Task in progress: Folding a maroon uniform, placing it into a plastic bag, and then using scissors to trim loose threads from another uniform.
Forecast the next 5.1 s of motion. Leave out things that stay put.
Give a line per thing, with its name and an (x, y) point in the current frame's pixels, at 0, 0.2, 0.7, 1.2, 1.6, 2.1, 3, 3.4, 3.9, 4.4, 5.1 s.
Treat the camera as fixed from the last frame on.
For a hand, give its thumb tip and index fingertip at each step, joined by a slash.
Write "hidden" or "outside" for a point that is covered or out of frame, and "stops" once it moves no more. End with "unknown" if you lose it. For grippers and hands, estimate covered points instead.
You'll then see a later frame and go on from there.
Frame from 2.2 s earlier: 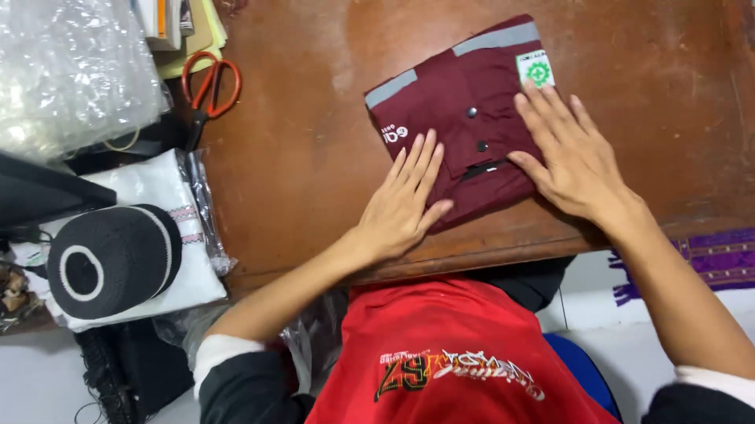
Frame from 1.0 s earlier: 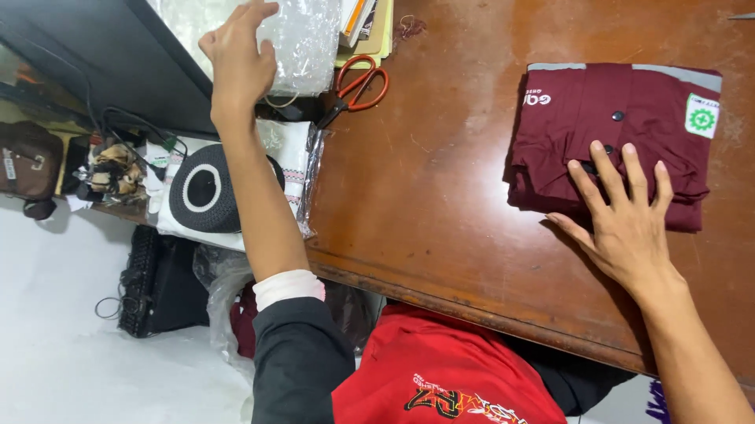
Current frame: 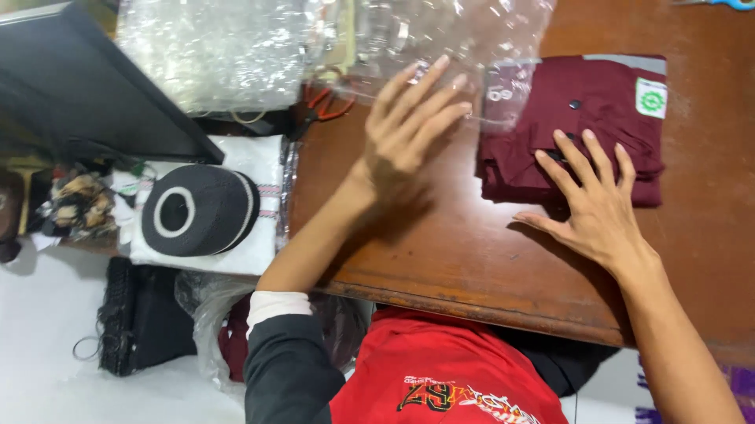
maroon uniform shirt: (573, 130) (573, 130) (570, 127) (668, 186) (674, 244) (679, 231) (696, 239) (640, 136) (549, 130) (669, 141) (686, 154)
clear plastic bag: (442, 49) (500, 68) (476, 86) (473, 95) (499, 96) (506, 89) (507, 106) (469, 100) (466, 113) (492, 106) (428, 125)
left hand: (457, 110)/(465, 102) (506, 146)/(505, 140) (493, 168)/(492, 163) (502, 168)/(499, 164) (540, 192)/(564, 154) (561, 189)/(557, 160) (527, 142)/(534, 132) (524, 188)/(521, 141) (529, 257)/(521, 216) (502, 215)/(488, 202) (583, 188)/(567, 127)
right hand: (522, 215)/(541, 153) (591, 157)/(628, 138) (591, 153)/(613, 146) (741, 233)/outside outside (700, 262)/(748, 227) (734, 287)/outside (651, 176)/(658, 147) (554, 149)/(577, 145) (736, 164)/(734, 147) outside

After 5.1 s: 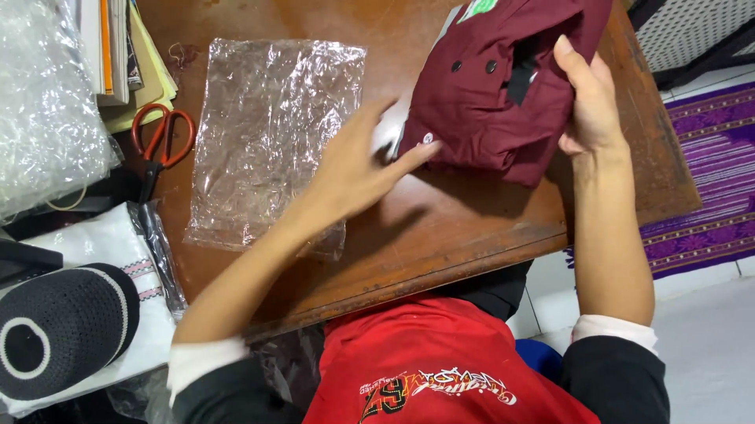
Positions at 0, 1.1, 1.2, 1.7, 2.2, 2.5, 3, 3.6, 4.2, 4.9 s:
maroon uniform shirt: (501, 85) (455, 105) (455, 110) (450, 108) (452, 111) (452, 107) (458, 106) (506, 106) (441, 105) (419, 105)
left hand: (429, 151)/(400, 94) (330, 107)/(330, 106) (341, 98)/(328, 96) (350, 123)/(304, 93) (389, 109)/(369, 88) (451, 83)/(440, 109) (475, 34)/(488, 74) (496, 142)/(498, 97) (519, 136)/(527, 86) (342, 151)/(336, 147)
right hand: (561, 42)/(548, 25) (575, 63)/(580, 25) (556, 70)/(582, 25) (510, 166)/(492, 120) (489, 169)/(489, 110) (562, 101)/(556, 122) (467, 155)/(515, 89) (685, 55)/(737, 39) (497, 90)/(490, 39) (354, 140)/(340, 113)

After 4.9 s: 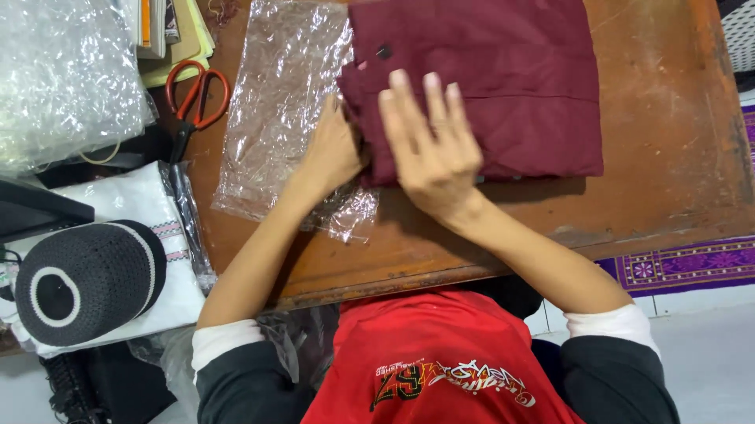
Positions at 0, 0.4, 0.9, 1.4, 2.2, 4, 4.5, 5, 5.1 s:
maroon uniform shirt: (474, 90) (470, 98) (469, 96) (467, 96) (468, 105) (465, 100) (467, 101) stops
left hand: (380, 130)/(374, 125) (339, 81)/(358, 105) (362, 87)/(377, 97) (368, 69)/(354, 88) (355, 73)/(359, 83) (454, 107)/(404, 31) stops
right hand: (404, 124)/(391, 91) (386, 140)/(366, 116) (369, 157)/(354, 120) (366, 198)/(345, 145) (577, 162)/(576, 175) unknown

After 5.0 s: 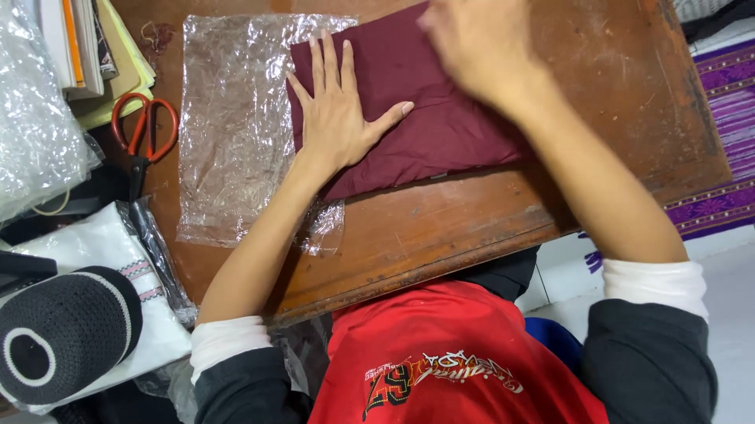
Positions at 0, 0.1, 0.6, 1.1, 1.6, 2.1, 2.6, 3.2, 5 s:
maroon uniform shirt: (419, 100) (421, 103) (421, 98) (416, 102) (416, 102) (422, 88) (418, 94) (523, 62) (494, 97)
left hand: (409, 107)/(346, 39) (409, 109)/(347, 40) (409, 108)/(344, 39) (407, 115)/(380, 55) (389, 133)/(343, 83) (335, 99)/(287, 112) (347, 98)/(325, 90) (540, 107)/(565, 109) unknown

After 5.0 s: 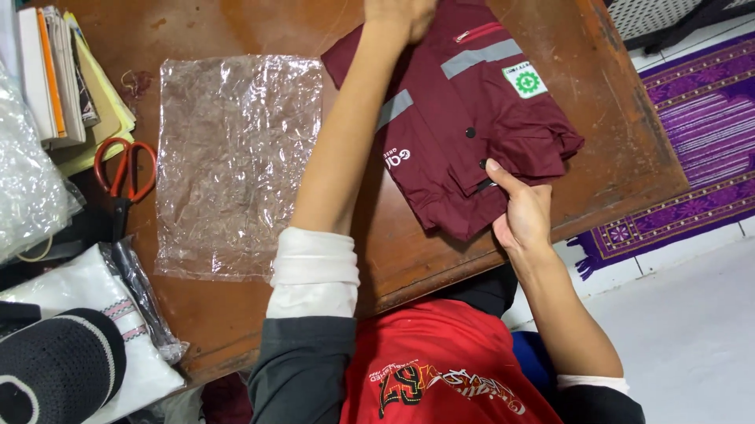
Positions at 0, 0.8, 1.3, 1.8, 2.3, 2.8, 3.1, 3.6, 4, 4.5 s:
maroon uniform shirt: (454, 118) (464, 115) (471, 107) (498, 122) (545, 130) (543, 99) (524, 90) (540, 102) (533, 113) (520, 130)
clear plastic bag: (239, 165) (239, 165) (247, 166) (256, 160) (264, 97) (250, 108) (246, 107) (242, 73) (280, 71) (281, 64)
right hand: (486, 157)/(508, 137) (493, 163)/(508, 143) (488, 145)/(504, 116) (530, 151)/(529, 130) (587, 171)/(603, 154) (597, 167)/(587, 154) (587, 148)/(592, 137) (597, 168)/(599, 161) (597, 173)/(590, 165) (577, 180)/(576, 174)

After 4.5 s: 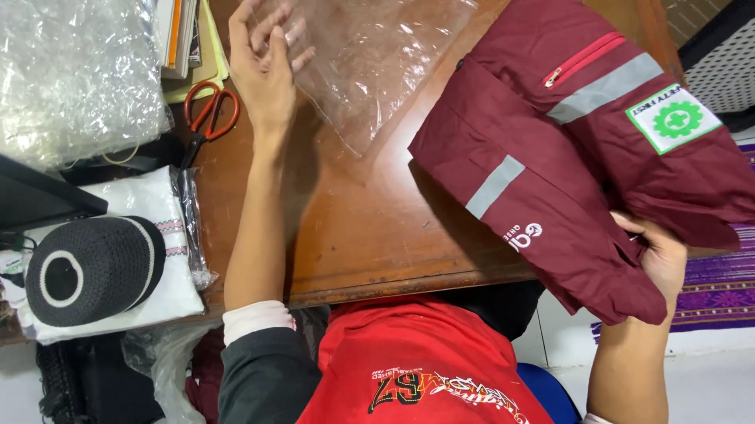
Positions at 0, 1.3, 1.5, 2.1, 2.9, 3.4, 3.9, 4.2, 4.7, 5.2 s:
maroon uniform shirt: (572, 159) (549, 157) (552, 164) (588, 190) (514, 209) (508, 189) (502, 173) (494, 168) (479, 179) (463, 184)
clear plastic bag: (372, 53) (354, 77) (326, 48) (356, 29) (368, 80) (355, 88) (358, 92) (349, 94) (347, 91) (348, 101)
left hand: (274, 30)/(259, 2) (274, 46)/(220, 20) (306, 48)/(262, 9) (417, 66)/(459, 56) (413, 111)/(437, 102) (365, 166)/(377, 138) (352, 183)/(353, 176) (354, 186)/(349, 185) (354, 188)/(352, 193) (359, 205)/(357, 211)
right hand: (618, 218)/(619, 210) (596, 218)/(594, 209) (597, 215)/(602, 203) (620, 252)/(624, 236) (561, 254)/(560, 243) (551, 231)/(543, 226) (537, 228)/(537, 228) (524, 223)/(530, 226) (516, 235)/(515, 229) (499, 241)/(518, 224)

